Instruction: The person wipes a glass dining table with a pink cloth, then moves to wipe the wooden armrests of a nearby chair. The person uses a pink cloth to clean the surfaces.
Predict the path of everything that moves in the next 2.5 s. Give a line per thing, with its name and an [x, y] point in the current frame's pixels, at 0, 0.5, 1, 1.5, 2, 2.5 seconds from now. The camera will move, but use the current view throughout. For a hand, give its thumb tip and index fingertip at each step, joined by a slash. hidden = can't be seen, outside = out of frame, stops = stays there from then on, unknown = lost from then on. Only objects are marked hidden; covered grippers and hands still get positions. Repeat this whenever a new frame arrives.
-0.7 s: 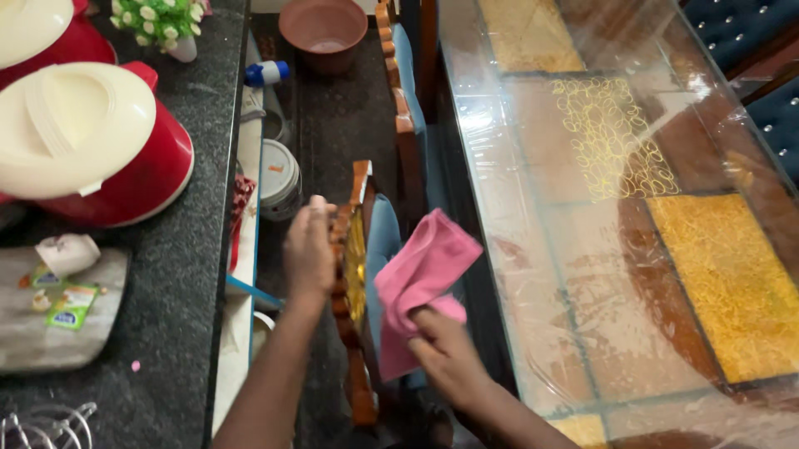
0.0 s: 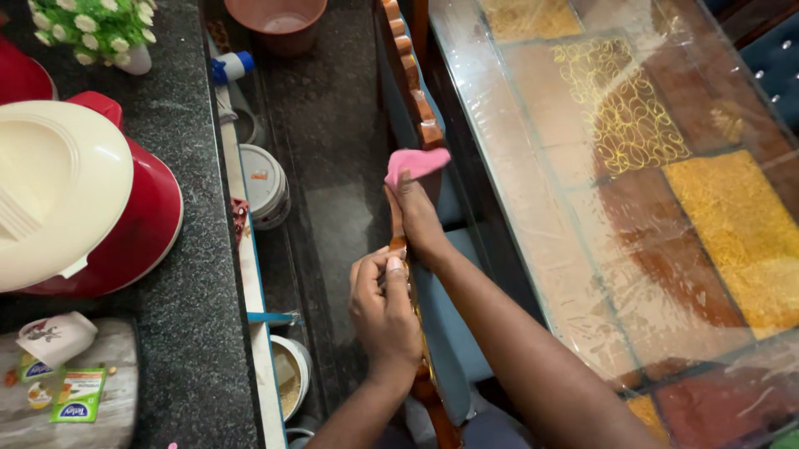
pink cloth: [415, 166] [447, 220] [424, 249] [392, 177] [398, 180] [402, 182]
right hand: [411, 173]/[385, 177] [464, 223]/[467, 207] [426, 278]/[415, 237] [407, 185]/[404, 159] [403, 194]/[411, 165] [405, 194]/[417, 167]

